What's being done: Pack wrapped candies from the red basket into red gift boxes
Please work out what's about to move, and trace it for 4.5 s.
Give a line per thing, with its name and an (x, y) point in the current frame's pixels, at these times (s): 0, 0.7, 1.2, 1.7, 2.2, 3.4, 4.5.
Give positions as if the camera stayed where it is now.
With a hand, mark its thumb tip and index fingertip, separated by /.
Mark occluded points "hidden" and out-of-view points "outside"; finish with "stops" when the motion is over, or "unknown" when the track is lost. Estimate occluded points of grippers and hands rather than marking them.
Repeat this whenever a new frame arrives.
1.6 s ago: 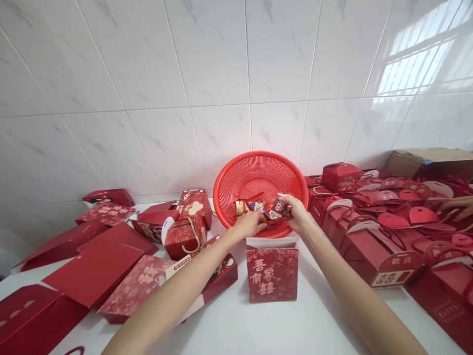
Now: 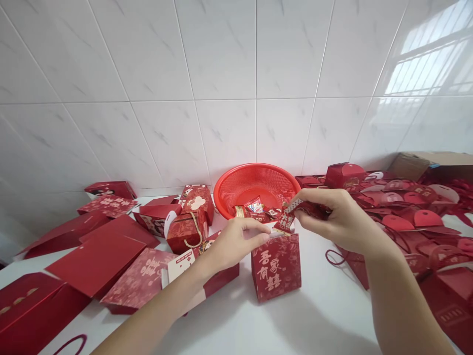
red floral gift box with gold characters: (276, 265) (281, 269) (281, 278) (280, 270) stops
bunch of dark red wrapped candies: (290, 214) (288, 208) (294, 232) (291, 226) (288, 217) outside hidden
left hand: (271, 234)/(274, 233) (268, 244)/(261, 246) (268, 262)/(276, 249) (267, 269)/(271, 237) (280, 265)/(279, 230) (279, 262)/(276, 231) (277, 262)/(278, 234)
right hand: (299, 212)/(295, 217) (286, 213)/(282, 217) (296, 240)/(293, 234) (292, 235)/(292, 225) (276, 225)/(275, 221) outside (278, 206)/(270, 201)

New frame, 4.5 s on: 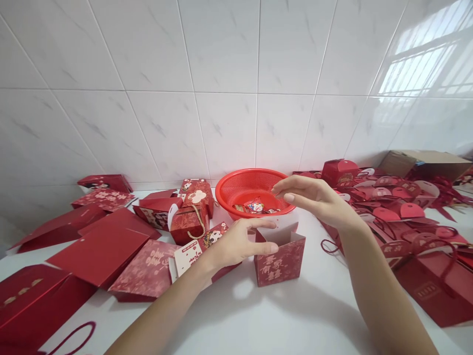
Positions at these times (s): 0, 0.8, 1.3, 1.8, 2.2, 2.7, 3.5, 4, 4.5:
red plastic basket: (256, 194) (256, 194) (256, 194) (256, 194) (256, 194) (256, 194) (269, 190) stops
red floral gift box with gold characters: (279, 256) (269, 243) (274, 248) (272, 236) (266, 234) (276, 243) (280, 247) (274, 249) (274, 249)
left hand: (280, 248)/(279, 224) (271, 239)/(275, 228) (263, 249)/(282, 232) (268, 242)/(282, 224) (260, 229)/(271, 215) (272, 256)/(281, 254) (271, 257)/(279, 257) (268, 258)/(275, 251) (249, 219)/(262, 221)
right hand: (283, 197)/(274, 193) (287, 230)/(276, 215) (284, 260)/(265, 232) (281, 243)/(273, 230) (280, 228)/(274, 223) (274, 203)/(270, 205) (257, 222)/(258, 222) (259, 223)/(262, 232) (271, 221)/(258, 220)

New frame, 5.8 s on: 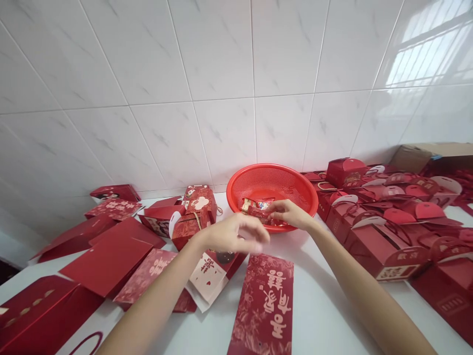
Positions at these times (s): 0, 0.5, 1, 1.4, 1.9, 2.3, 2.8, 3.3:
red floral gift box with gold characters: (266, 306) (275, 288) (286, 257) (274, 277) (272, 274) (269, 270) stops
left hand: (259, 257)/(270, 247) (262, 331)/(290, 299) (276, 275)/(278, 282) (259, 234)/(268, 232) (266, 254)/(267, 234) (263, 244)/(265, 231) (252, 243)/(263, 217) (250, 242)/(259, 245)
right hand: (270, 216)/(265, 215) (272, 204)/(268, 201) (277, 194)/(277, 189) (280, 200)/(275, 190) (269, 232)/(259, 231) (277, 240)/(264, 214) (287, 230)/(279, 223) (282, 238)/(290, 238)

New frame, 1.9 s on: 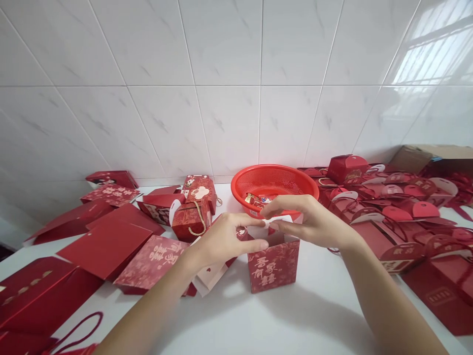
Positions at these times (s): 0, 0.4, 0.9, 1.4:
left hand: (268, 244)/(269, 224) (265, 234)/(266, 222) (254, 233)/(265, 208) (252, 232)/(260, 235)
right hand: (273, 222)/(263, 221) (281, 230)/(268, 205) (289, 222)/(281, 215) (283, 230)/(292, 229)

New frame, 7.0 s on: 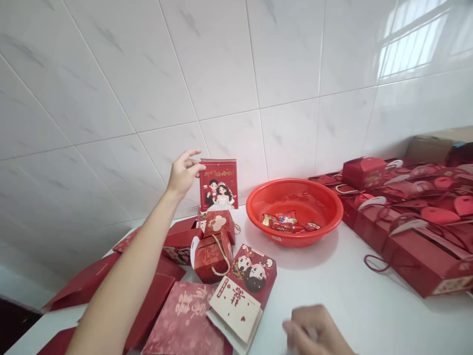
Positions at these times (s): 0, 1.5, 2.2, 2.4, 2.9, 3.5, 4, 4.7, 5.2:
red gift box with bride and groom picture: (219, 184) (302, 294) (307, 299) stops
red, white and blue wrapped candy: (287, 219) (287, 219) (287, 219) (287, 219) (287, 219) (287, 219) hidden hidden (271, 222)
left hand: (212, 167)/(209, 153) (291, 260)/(267, 266) (281, 239)/(283, 246) (284, 247)/(283, 252) (291, 248)/(282, 230) (285, 231)/(286, 235) (280, 219)/(283, 225) (276, 217)/(278, 217) (277, 222)/(276, 215)
right hand: (289, 307)/(294, 336) (327, 254)/(311, 239) (293, 244)/(285, 224) (292, 246)/(287, 222) (294, 235)/(290, 228) (294, 245)/(287, 236) (290, 226)/(295, 228) (290, 214)/(303, 221) (291, 215)/(299, 219)

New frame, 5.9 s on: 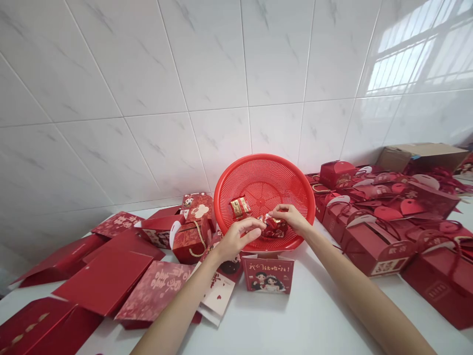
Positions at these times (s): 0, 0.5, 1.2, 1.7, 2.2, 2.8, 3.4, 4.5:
red plastic basket: (264, 203) (280, 199) (274, 201) stops
red gift box with bride and groom picture: (268, 273) (270, 274) (267, 273) (267, 263) (265, 257) (266, 260) (266, 258) (256, 240)
bunch of red and gold wrapped candies: (273, 224) (273, 219) (267, 223) (275, 209) (267, 216) (265, 234) (272, 222) hidden
left hand: (263, 230)/(267, 231) (266, 269)/(273, 254) (259, 244)/(260, 245) (260, 245)/(269, 236) (263, 246)/(263, 222) (265, 248)/(268, 221) (265, 249)/(268, 222) (244, 221)/(245, 201)
right hand: (268, 214)/(274, 215) (274, 218)/(270, 216) (266, 220)/(266, 223) (267, 200)/(270, 201) (260, 213)/(262, 215) (256, 202)/(261, 219) (262, 199)/(268, 217) (262, 219)/(257, 201)

